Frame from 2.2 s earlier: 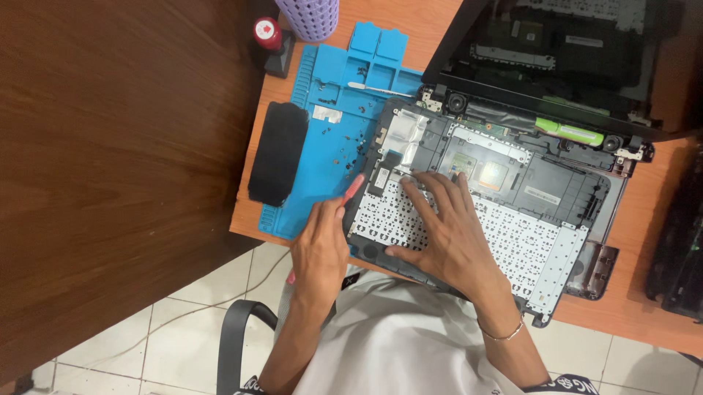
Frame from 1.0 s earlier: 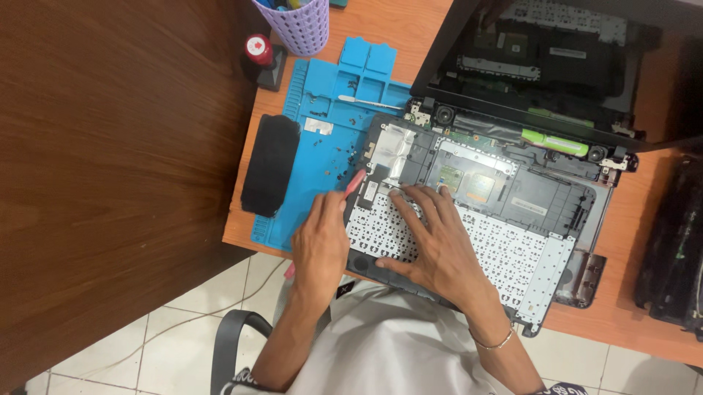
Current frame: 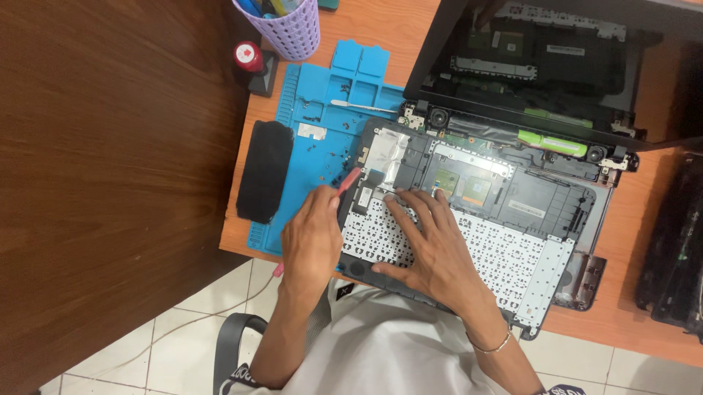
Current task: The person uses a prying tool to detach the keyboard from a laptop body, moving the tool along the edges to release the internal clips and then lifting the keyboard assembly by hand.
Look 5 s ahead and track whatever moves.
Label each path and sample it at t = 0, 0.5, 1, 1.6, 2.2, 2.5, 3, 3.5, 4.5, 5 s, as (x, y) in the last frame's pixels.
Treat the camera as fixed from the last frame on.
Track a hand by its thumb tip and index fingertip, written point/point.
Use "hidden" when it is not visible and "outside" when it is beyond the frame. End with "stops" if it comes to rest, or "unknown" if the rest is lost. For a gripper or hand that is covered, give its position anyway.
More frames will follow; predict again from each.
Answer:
pink toothbrush: (343, 188) (343, 177) (324, 191) (323, 220) (315, 244) (318, 219) (319, 238) (319, 233) (332, 183) (334, 186)
left hand: (333, 198)/(333, 200) (332, 187)/(332, 187) (314, 202)/(314, 201) (314, 231)/(316, 229) (307, 256)/(311, 256) (312, 235)/(313, 231) (308, 253)/(312, 249) (309, 248)/(313, 245) (325, 195)/(323, 193) (323, 197)/(323, 196)

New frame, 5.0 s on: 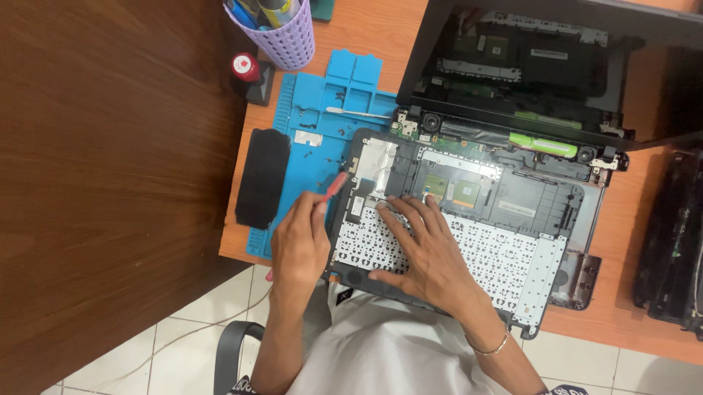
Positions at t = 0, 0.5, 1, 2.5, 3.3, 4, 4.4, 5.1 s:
pink toothbrush: (331, 192) (331, 169) (333, 161) (346, 140) (381, 149) (405, 191) (407, 191) (402, 200)
left hand: (320, 203)/(320, 202) (323, 182)/(322, 182) (325, 175)/(323, 175) (338, 148)/(336, 152) (363, 154)/(369, 150) (384, 185)/(394, 186) (390, 185)/(396, 187) (384, 194)/(390, 194)
right hand: (365, 278)/(378, 199) (364, 278)/(377, 201) (365, 278)/(377, 200) (362, 278)/(378, 201) (374, 269)/(384, 209) (452, 247)/(463, 217) stops

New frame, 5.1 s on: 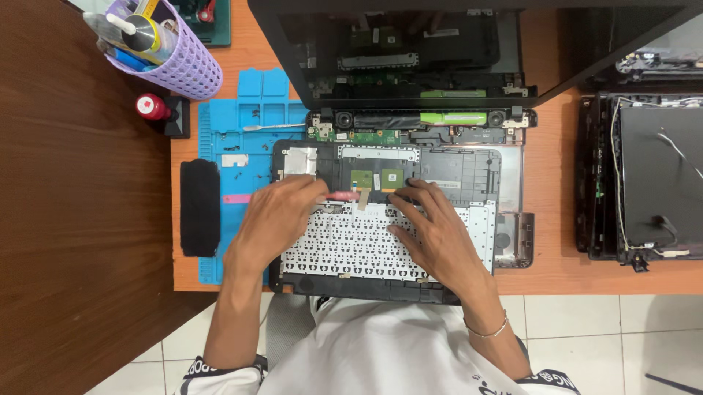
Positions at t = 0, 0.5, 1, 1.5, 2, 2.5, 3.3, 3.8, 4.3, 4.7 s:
pink toothbrush: (332, 196) (331, 191) (331, 184) (332, 176) (330, 155) (348, 188) (358, 171) (377, 186) (385, 169) (389, 158)
left hand: (314, 195)/(318, 193) (312, 197)/(319, 192) (317, 190)/(319, 185) (318, 181)/(319, 179) (318, 164)/(319, 161) (333, 185)/(336, 182) (342, 177)/(348, 176) (352, 185)/(369, 179) (363, 175)/(374, 168) (362, 166)/(379, 154)
right hand: (390, 229)/(392, 198) (390, 228)/(392, 197) (390, 229)/(393, 199) (391, 231)/(394, 199) (392, 231)/(394, 200) (392, 230)/(396, 198) (410, 227)/(418, 193) (414, 226)/(423, 195) stops

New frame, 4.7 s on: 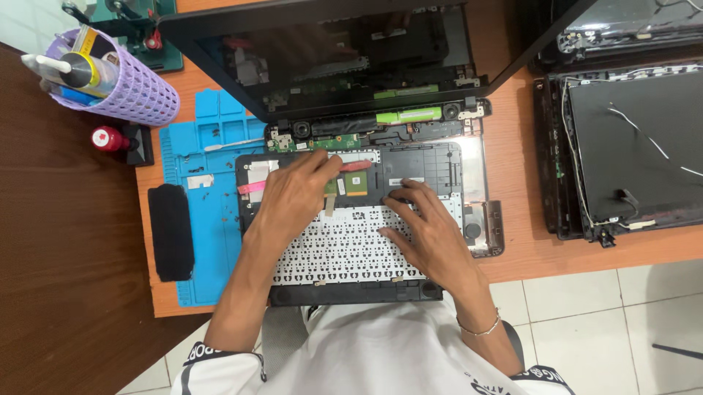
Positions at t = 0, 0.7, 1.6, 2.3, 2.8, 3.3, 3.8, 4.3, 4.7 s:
pink toothbrush: (345, 168) (358, 151) (369, 155) (373, 203) (390, 201) (409, 199) (406, 209) (408, 246) (404, 257)
left hand: (320, 179)/(334, 165) (333, 167)/(346, 152) (344, 167)/(357, 157) (342, 208)/(357, 202) (358, 211)/(375, 204) (380, 206)/(396, 197) (375, 217)/(389, 211) (380, 255)/(397, 246) (377, 267)/(389, 264)
right hand: (381, 230)/(387, 201) (384, 230)/(390, 199) (409, 234)/(415, 205) (415, 232)/(422, 205) (429, 229)/(436, 201) (442, 231)/(450, 202) stops

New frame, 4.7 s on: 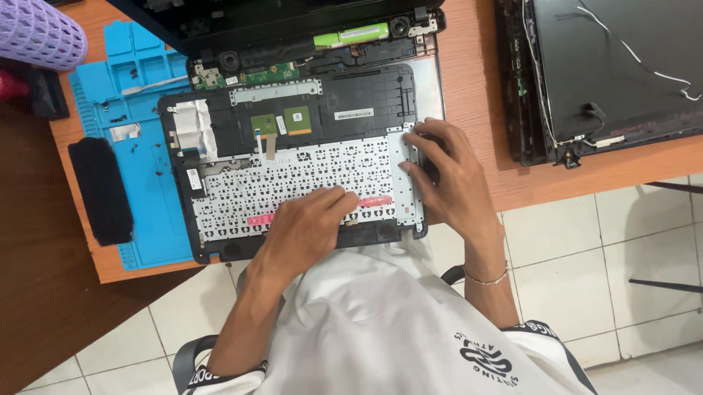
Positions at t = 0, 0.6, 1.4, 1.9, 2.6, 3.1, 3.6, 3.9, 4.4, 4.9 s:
pink toothbrush: (364, 203) (356, 224) (345, 166) (306, 155) (263, 173) (246, 199) (193, 215) (228, 188) (240, 180) (210, 210)
laptop keyboard and palmrest assembly: (294, 162) (281, 175) (273, 177) (271, 172) (222, 190) (159, 200) (120, 216) (100, 218) (93, 227) (88, 242)
left hand: (335, 217)/(347, 212) (324, 232)/(336, 226) (316, 176)/(329, 167) (281, 174)/(289, 166) (258, 200)/(259, 194) (241, 215)/(240, 213) (188, 229)/(187, 219) (223, 217)/(221, 201) (240, 213)/(233, 198) (216, 237)/(209, 221)
right hand: (402, 167)/(408, 138) (394, 165)/(391, 144) (392, 167)/(388, 148) (381, 170)/(380, 148) (361, 170)/(349, 148) (310, 188)/(299, 158) (273, 198)/(242, 172) (270, 196)/(249, 180) stops

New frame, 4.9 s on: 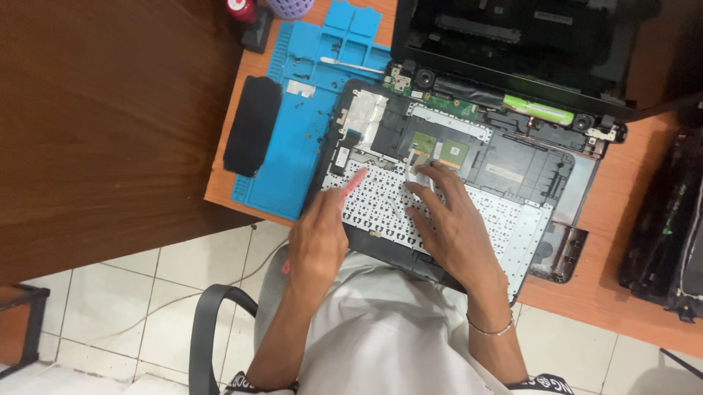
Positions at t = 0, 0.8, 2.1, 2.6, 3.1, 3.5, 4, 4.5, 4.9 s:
pink toothbrush: (348, 188) (338, 200) (364, 238) (367, 241) (350, 219) (315, 192) (193, 73) outside outside
laptop keyboard and palmrest assembly: (438, 191) (442, 204) (434, 200) (435, 206) (411, 250) stops
left hand: (336, 211)/(342, 196) (325, 217)/(330, 204) (352, 254)/(355, 242) (357, 254)/(360, 245) (344, 229)/(343, 223) (312, 199)/(310, 196) (156, 75)/(149, 69) outside (228, 7)/outside
right hand: (408, 213)/(407, 186) (406, 220)/(406, 190) (410, 256)/(411, 223) (427, 251)/(430, 247) (410, 229)/(413, 216) (380, 203)/(386, 175) (328, 137)/(338, 87) (304, 80)/(316, 26) (323, 88)/(334, 37)

